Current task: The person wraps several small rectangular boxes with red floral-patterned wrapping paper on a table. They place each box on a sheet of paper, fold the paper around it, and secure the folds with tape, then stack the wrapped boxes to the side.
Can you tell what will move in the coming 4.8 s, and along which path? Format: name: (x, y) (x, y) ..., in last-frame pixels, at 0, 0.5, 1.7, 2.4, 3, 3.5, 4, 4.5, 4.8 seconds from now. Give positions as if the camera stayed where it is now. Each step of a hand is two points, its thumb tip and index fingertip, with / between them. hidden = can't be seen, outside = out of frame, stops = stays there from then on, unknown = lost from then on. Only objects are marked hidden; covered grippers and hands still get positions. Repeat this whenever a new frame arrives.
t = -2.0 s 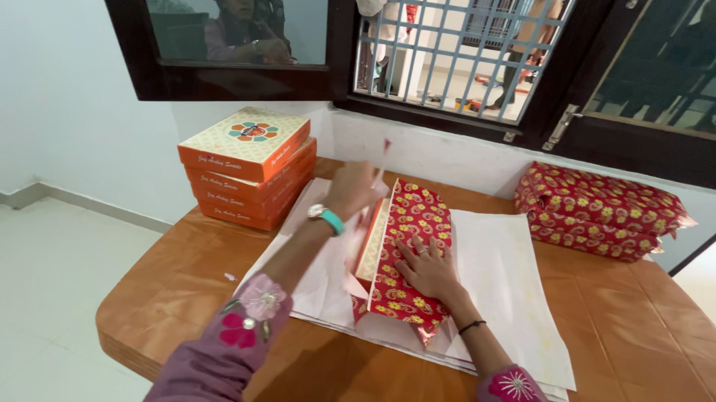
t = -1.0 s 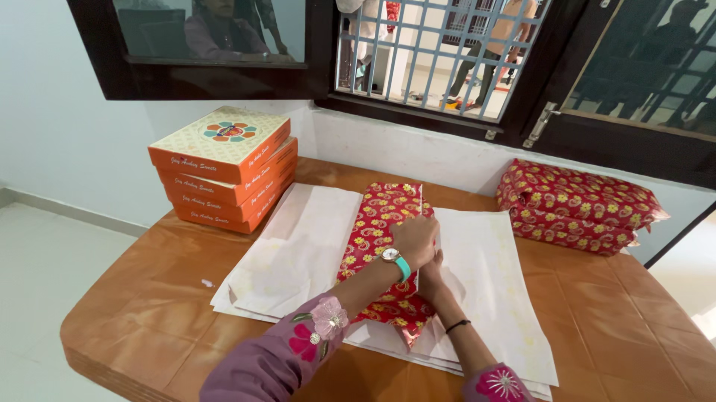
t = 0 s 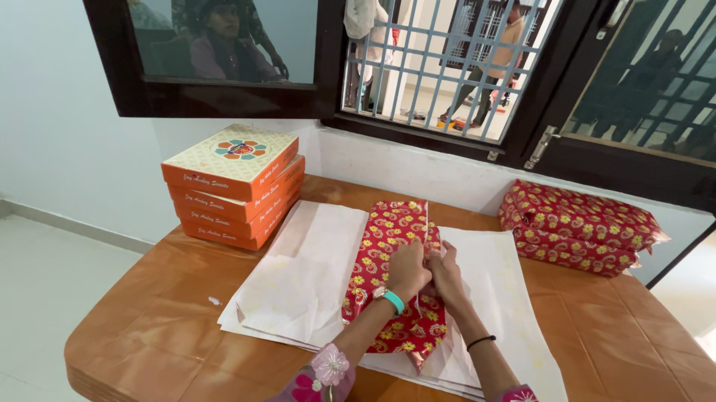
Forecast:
box in red floral wrapping paper: (396, 277) (394, 276) (395, 276) (399, 278) (415, 242) (414, 238) (421, 232) (421, 237) (417, 238)
left hand: (427, 266)/(420, 257) (429, 291)/(423, 249) (416, 287)/(407, 260) (393, 263)/(362, 230) (406, 235)/(372, 189) (406, 253)/(361, 192) (420, 241)/(382, 178) (445, 241)/(455, 215) (467, 247)/(486, 223)
right hand: (432, 253)/(444, 242) (446, 250)/(440, 245) (419, 264)/(446, 247) (418, 266)/(431, 261) (434, 245)/(463, 220) (426, 261)/(471, 213) (434, 269)/(470, 215) (434, 276)/(465, 220) (436, 277)/(453, 229)

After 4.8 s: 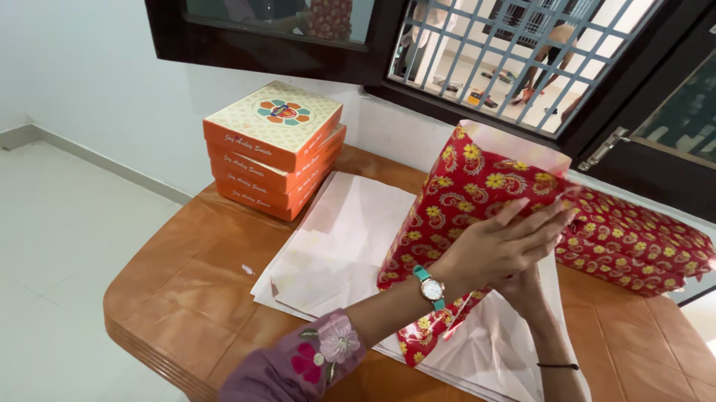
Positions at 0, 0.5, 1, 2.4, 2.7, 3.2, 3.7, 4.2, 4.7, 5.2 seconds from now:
box in red floral wrapping paper: (470, 229) (466, 231) (467, 233) (472, 236) (473, 239) (469, 242) (463, 248) (461, 256) (464, 263) (457, 251)
left hand: (530, 249)/(559, 227) (535, 244)/(548, 229) (545, 255)/(563, 233) (471, 196)/(464, 165) (470, 181)/(464, 170) (463, 179)/(464, 181) (456, 191)/(461, 167) (452, 192)/(466, 182) (461, 222)/(479, 203) (461, 208)/(468, 186)
right hand: (480, 272)/(507, 224) (489, 260)/(516, 224) (500, 243)/(544, 214) (484, 255)/(551, 215) (502, 243)/(551, 217) (542, 212)/(554, 220) (526, 218)/(519, 196) (536, 230)/(527, 214) (535, 252)/(527, 225) (525, 224)/(524, 201)

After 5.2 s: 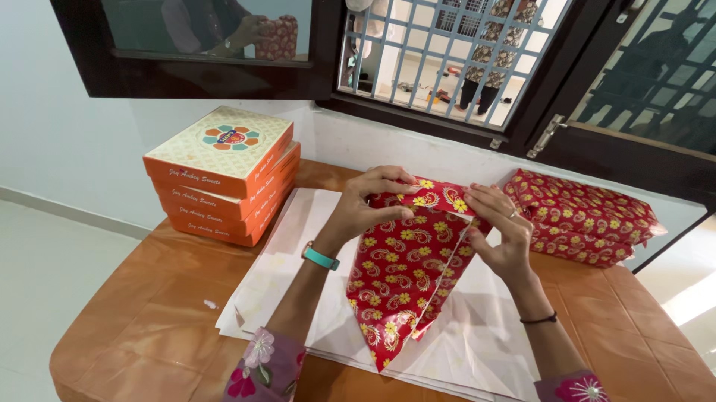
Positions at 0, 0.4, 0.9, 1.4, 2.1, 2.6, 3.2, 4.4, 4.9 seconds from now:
box in red floral wrapping paper: (412, 259) (414, 262) (426, 253) (431, 223) (441, 242) (439, 240) (440, 242) (445, 240) (460, 249)
left hand: (409, 216)/(413, 194) (417, 205)/(416, 196) (433, 205)/(402, 165) (468, 297)/(472, 291) (469, 312)/(481, 304) (467, 316)/(486, 308) (455, 332)/(455, 336) (590, 203)/(611, 177) (495, 188)/(422, 172)
right hand: (473, 223)/(467, 201) (467, 208)/(470, 198) (482, 218)/(484, 195) (521, 239)/(505, 226) (485, 239)/(496, 223) (486, 238)/(503, 222) (481, 239)/(497, 221) (485, 240)/(489, 223) (491, 239)/(502, 225)

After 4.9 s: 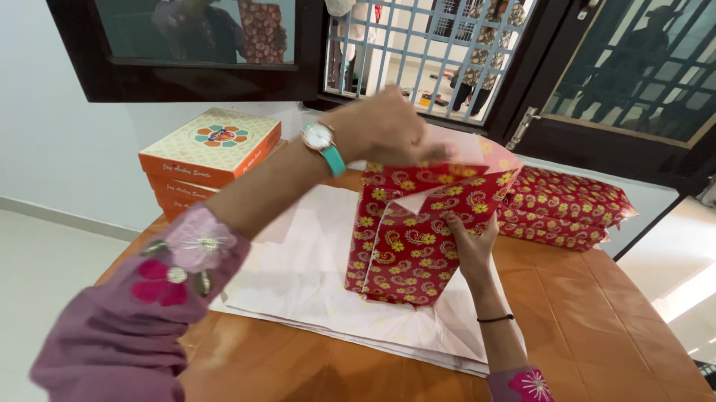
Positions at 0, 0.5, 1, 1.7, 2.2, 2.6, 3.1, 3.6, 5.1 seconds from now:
box in red floral wrapping paper: (423, 223) (422, 216) (422, 217) (415, 224) (419, 225) (414, 223) (408, 220) stops
left hand: (445, 162)/(383, 152) (353, 111)/(347, 97) (394, 200)/(375, 159) (385, 187)/(384, 170) (453, 200)/(433, 143) (491, 184)/(486, 181) (392, 204)/(379, 152) (443, 190)/(423, 138) (394, 173)/(379, 143)
right hand: (453, 214)/(465, 202) (451, 214)/(498, 192) (444, 214)/(506, 186) (465, 207)/(467, 199) (467, 202)/(475, 191) (459, 203)/(480, 184) (460, 202)/(469, 191) (461, 203)/(484, 182) (468, 202)/(475, 198)

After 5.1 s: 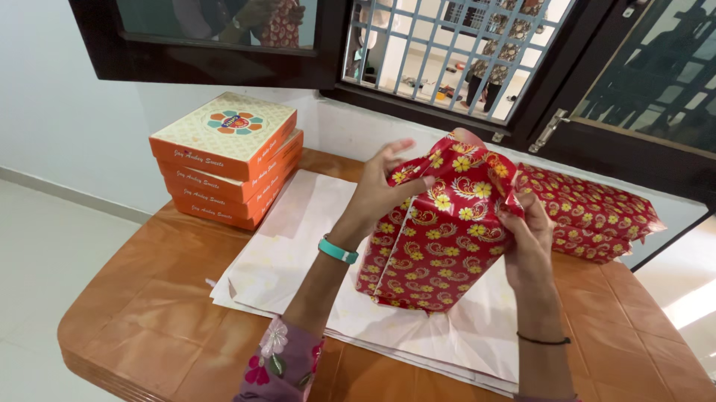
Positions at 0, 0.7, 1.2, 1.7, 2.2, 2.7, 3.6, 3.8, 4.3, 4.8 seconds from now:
box in red floral wrapping paper: (439, 229) (449, 230) (451, 232) (443, 231) (441, 228) (438, 240) (434, 248) (434, 247) (439, 244) (444, 243)
left hand: (429, 179)/(413, 146) (529, 210)/(516, 157) (523, 191)/(517, 182) (495, 132)/(478, 122) (433, 172)/(421, 168) (422, 183)/(431, 176) (432, 216)/(446, 197) (446, 235)/(449, 204) (472, 213)/(450, 191) (473, 205)/(470, 181)
right hand: (503, 213)/(511, 210) (498, 213)/(503, 202) (497, 213)/(504, 196) (500, 207)/(493, 202) (497, 202)/(493, 195) (497, 205)/(492, 192) (497, 227)/(488, 208) (491, 199)/(491, 203) (467, 213)/(474, 187) (485, 216)/(489, 187)

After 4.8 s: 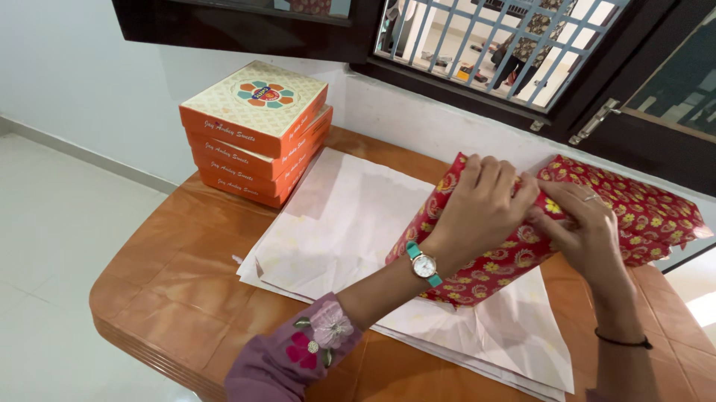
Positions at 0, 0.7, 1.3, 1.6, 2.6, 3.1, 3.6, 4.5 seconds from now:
box in red floral wrapping paper: (481, 237) (506, 248) (583, 289) (557, 268) (556, 206) (584, 226) (614, 236) (610, 207)
left hand: (519, 199)/(518, 172) (600, 270)/(624, 248) (463, 302)/(443, 239) (442, 271)/(439, 258) (560, 240)/(577, 216) (568, 276)/(593, 262) (574, 274)/(612, 277) (559, 248)/(513, 179)
right hand: (530, 212)/(537, 180) (610, 269)/(622, 218) (661, 319)/(668, 285) (624, 299)/(643, 266) (558, 222)/(560, 200) (598, 234)/(606, 211) (633, 247)/(644, 222) (661, 254)/(672, 227)

